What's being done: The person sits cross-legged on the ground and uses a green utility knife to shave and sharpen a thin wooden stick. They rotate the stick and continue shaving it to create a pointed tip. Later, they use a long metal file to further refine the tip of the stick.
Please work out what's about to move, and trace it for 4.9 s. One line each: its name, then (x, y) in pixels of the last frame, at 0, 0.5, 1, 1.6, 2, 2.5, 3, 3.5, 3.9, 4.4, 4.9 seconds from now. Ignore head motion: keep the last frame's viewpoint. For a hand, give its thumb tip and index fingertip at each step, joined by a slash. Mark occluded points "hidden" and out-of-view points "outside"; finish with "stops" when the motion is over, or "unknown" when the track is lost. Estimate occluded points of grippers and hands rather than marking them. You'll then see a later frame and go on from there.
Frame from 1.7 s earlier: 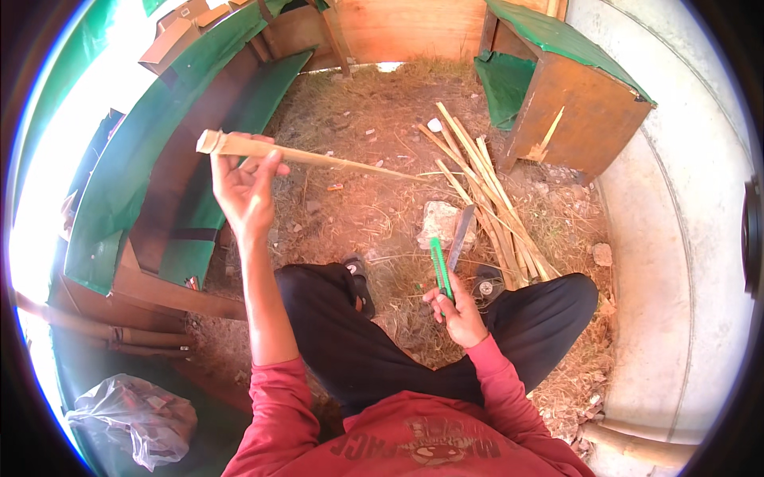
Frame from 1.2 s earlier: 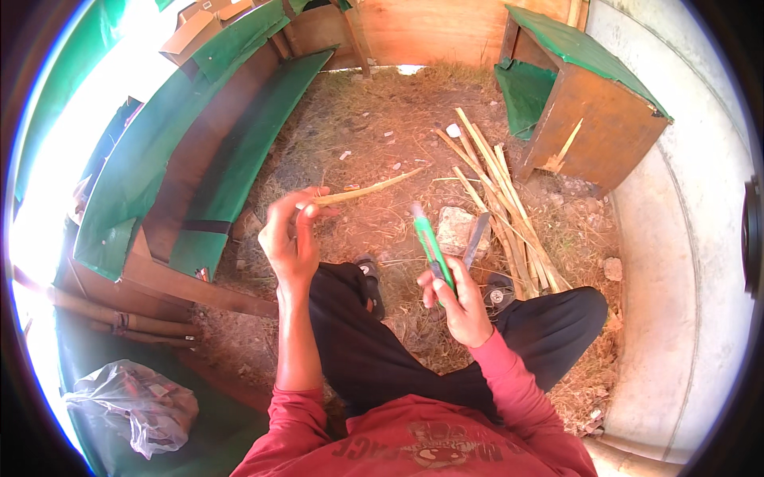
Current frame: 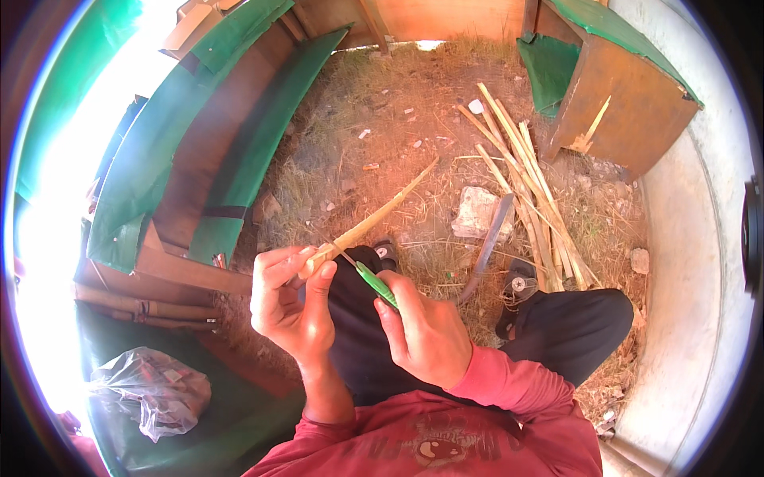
thin bamboo stick: (375, 218) (379, 222) (375, 223) (382, 210) (368, 237) (379, 242) (371, 237) (371, 238) (367, 240) (357, 228) (364, 226)
green utility knife: (377, 285) (394, 248) (364, 271) (384, 256) (366, 305) (374, 283) (391, 253) (364, 289) (367, 282) (385, 252) (384, 249)
left hand: (329, 263)/(307, 256) (320, 275)/(294, 270) (316, 275)/(292, 277) (331, 265)/(324, 253) (294, 304)/(271, 290) (312, 291)/(294, 277) (301, 284)/(280, 270) (306, 289)/(291, 277) (304, 291)/(293, 275) (281, 274)/(272, 259) (284, 268)/(278, 256)
right hand: (383, 301)/(384, 271) (392, 272)/(400, 256) (378, 290)/(380, 268) (384, 276)/(390, 259) (360, 322)/(372, 301) (371, 291)/(382, 286) (386, 263)/(398, 261) (360, 302)/(370, 292) (363, 293)/(375, 287) (381, 259)/(389, 250) (381, 257)/(391, 254)

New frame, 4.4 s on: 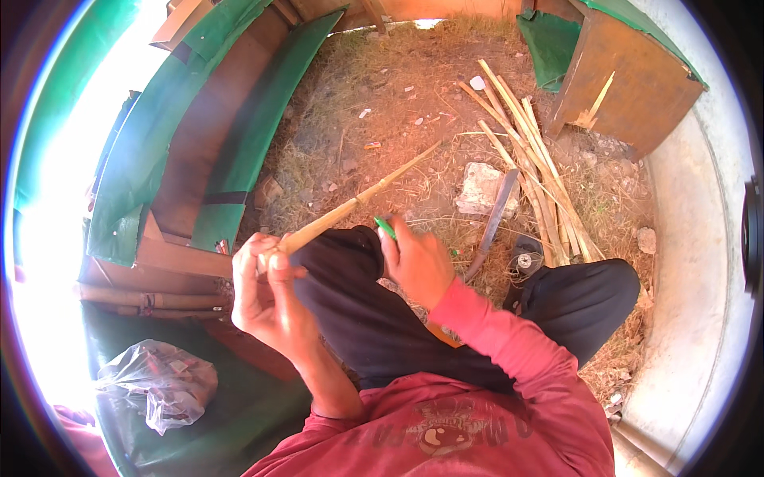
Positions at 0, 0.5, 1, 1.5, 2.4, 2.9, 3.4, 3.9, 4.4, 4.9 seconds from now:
thin bamboo stick: (355, 202) (362, 200) (368, 205) (369, 203) (363, 199) (389, 203) (370, 202) (359, 207) (368, 207) (362, 207)
green utility knife: (387, 228) (385, 225) (376, 242) (398, 217) (389, 219) (431, 200) (375, 245) (357, 262) (397, 222) (367, 254)
left hand: (277, 253)/(269, 237) (280, 246)/(275, 234) (291, 252)/(279, 234) (278, 254)/(275, 240) (266, 247)/(263, 238) (307, 253)/(300, 244) (295, 255)/(280, 241) (281, 259)/(271, 248) (297, 262)/(283, 242) (292, 263)/(279, 244)
right hand: (382, 235)/(390, 226) (383, 233)/(393, 230) (371, 249)/(380, 241) (398, 221)/(408, 218) (386, 227)/(396, 222) (424, 208)/(432, 208) (370, 255)/(379, 245) (362, 266)/(371, 258) (388, 236)/(397, 231) (363, 264)/(368, 252)

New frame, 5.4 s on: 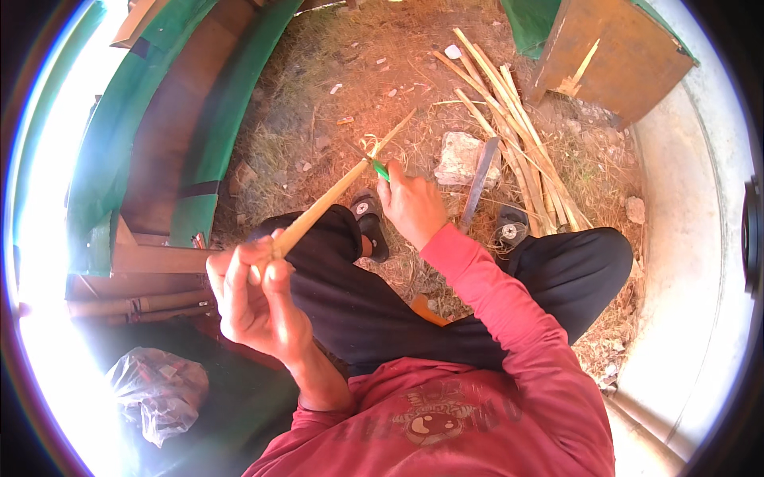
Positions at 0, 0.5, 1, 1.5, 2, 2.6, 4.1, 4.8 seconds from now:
thin bamboo stick: (346, 181) (375, 189) (358, 181) (341, 177) (329, 190) (319, 185) (326, 181) (322, 180)
green utility knife: (382, 172) (403, 168) (379, 201) (347, 225) (360, 213) (343, 249) (343, 222) (349, 210)
left hand: (271, 257)/(260, 238) (321, 242)/(302, 224) (299, 237)/(285, 229) (281, 239)/(270, 230) (276, 268)/(261, 257) (259, 255)/(244, 238) (256, 261)/(244, 246) (257, 253)/(246, 243)
right hand: (382, 181)/(391, 174) (399, 172)/(408, 171) (377, 208)/(388, 201) (350, 230)/(358, 220) (357, 224)/(366, 219) (336, 258)/(342, 245) (341, 233)/(349, 225) (351, 221)/(357, 210)

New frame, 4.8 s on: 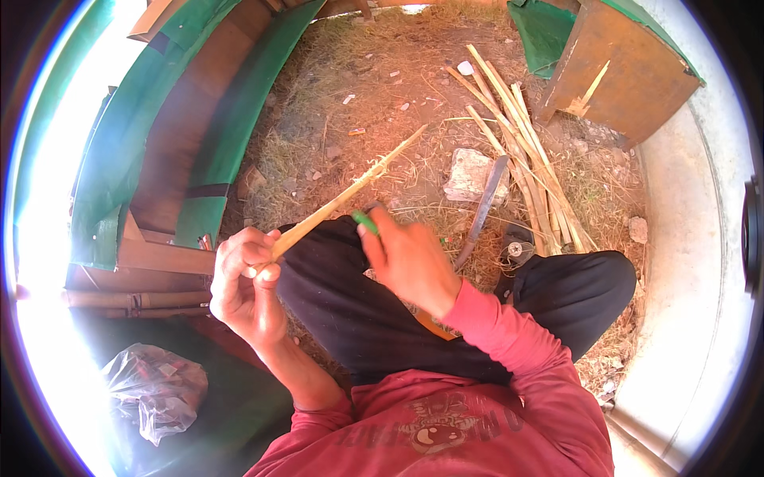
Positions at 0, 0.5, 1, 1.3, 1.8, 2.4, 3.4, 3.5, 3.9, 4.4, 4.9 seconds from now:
thin bamboo stick: (347, 193) (357, 196) (356, 186) (360, 192) (350, 216) (347, 217) (355, 202) (355, 201) (354, 200) (359, 210) (349, 212)
green utility knife: (366, 223) (355, 238) (377, 214) (366, 227) (351, 275) (377, 231) (394, 208) (394, 209) (391, 211) (371, 235) (349, 261)
left hand: (278, 262)/(266, 251) (286, 263)/(273, 245) (285, 245)/(275, 239) (300, 255)/(289, 252) (260, 296)/(249, 287) (277, 282)/(261, 267) (268, 263)/(256, 251) (266, 262)/(254, 249) (259, 262)/(247, 244) (281, 266)/(269, 263) (272, 262)/(261, 256)
right hand: (367, 234)/(373, 224) (360, 242)/(366, 231) (373, 215)/(380, 209) (368, 236)/(374, 229) (351, 286)/(366, 278) (374, 245)/(385, 240) (385, 218)/(393, 220) (386, 216)/(394, 218) (387, 214)/(396, 216) (371, 247)/(377, 231) (354, 265)/(362, 250)

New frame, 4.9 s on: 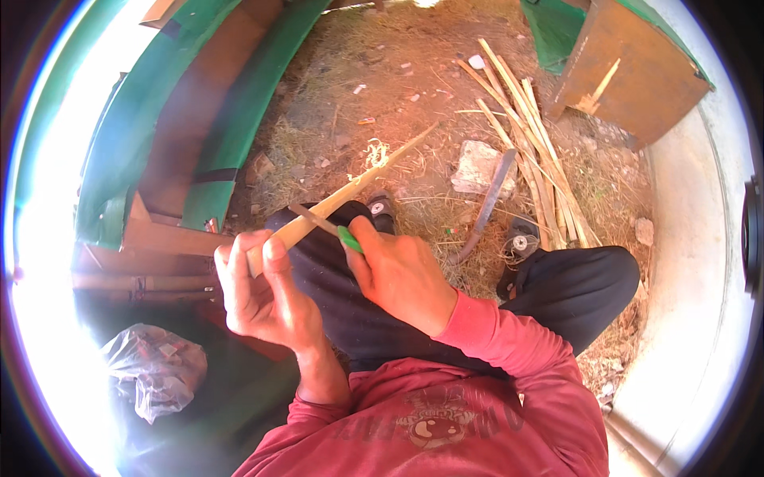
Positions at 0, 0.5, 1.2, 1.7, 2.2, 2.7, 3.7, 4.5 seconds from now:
green utility knife: (350, 241) (375, 219) (384, 203) (391, 195) (381, 198) (387, 198) (368, 223) (358, 231)
left hand: (272, 236)/(262, 230) (290, 235)/(276, 227) (295, 234)/(277, 221) (298, 230)/(281, 218) (295, 238)/(281, 227) (296, 230)/(284, 218) (319, 280)/(292, 262) (309, 264)/(282, 248)
right hand: (355, 246)/(363, 231) (369, 228)/(377, 215) (382, 206)/(390, 206) (389, 199)/(397, 196) (387, 199)/(395, 194) (380, 212)/(390, 200) (369, 231)/(381, 225) (364, 235)/(374, 232)

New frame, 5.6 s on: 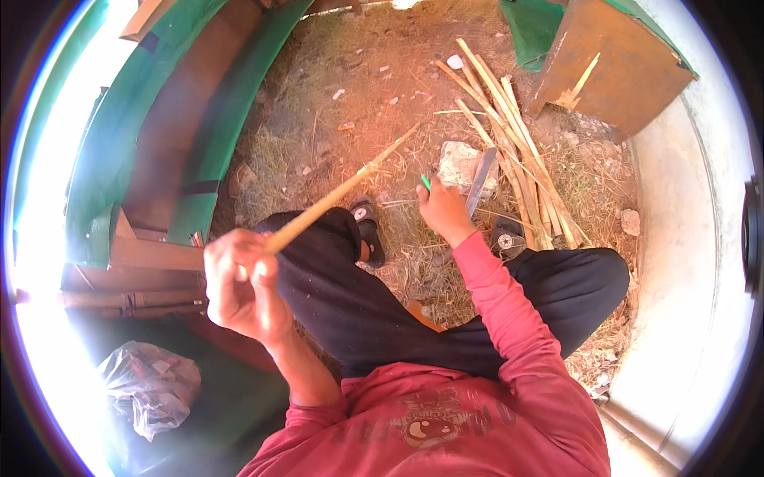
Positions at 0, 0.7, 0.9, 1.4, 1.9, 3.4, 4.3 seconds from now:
thin bamboo stick: (343, 190) (325, 194) (323, 190) (323, 188) (331, 191) (334, 175) (298, 160)
green utility knife: (426, 184) (331, 241) (358, 200) (402, 150) (371, 181) (429, 238) (387, 295)
long metal blade (machete): (475, 191) (475, 191) (475, 191) (475, 191) (475, 191) (475, 191) (472, 173)
left hand: (273, 251)/(256, 244) (241, 245)/(235, 243) (234, 244)/(231, 243) (230, 247)/(227, 246) (246, 258)/(237, 250) (232, 226)/(227, 220) (268, 173)/(249, 166)
right hand: (424, 189)/(431, 186) (344, 241)/(353, 230) (360, 215)/(367, 206) (408, 170)/(414, 163) (377, 197)/(381, 191) (424, 238)/(433, 232) (466, 205)/(471, 213)

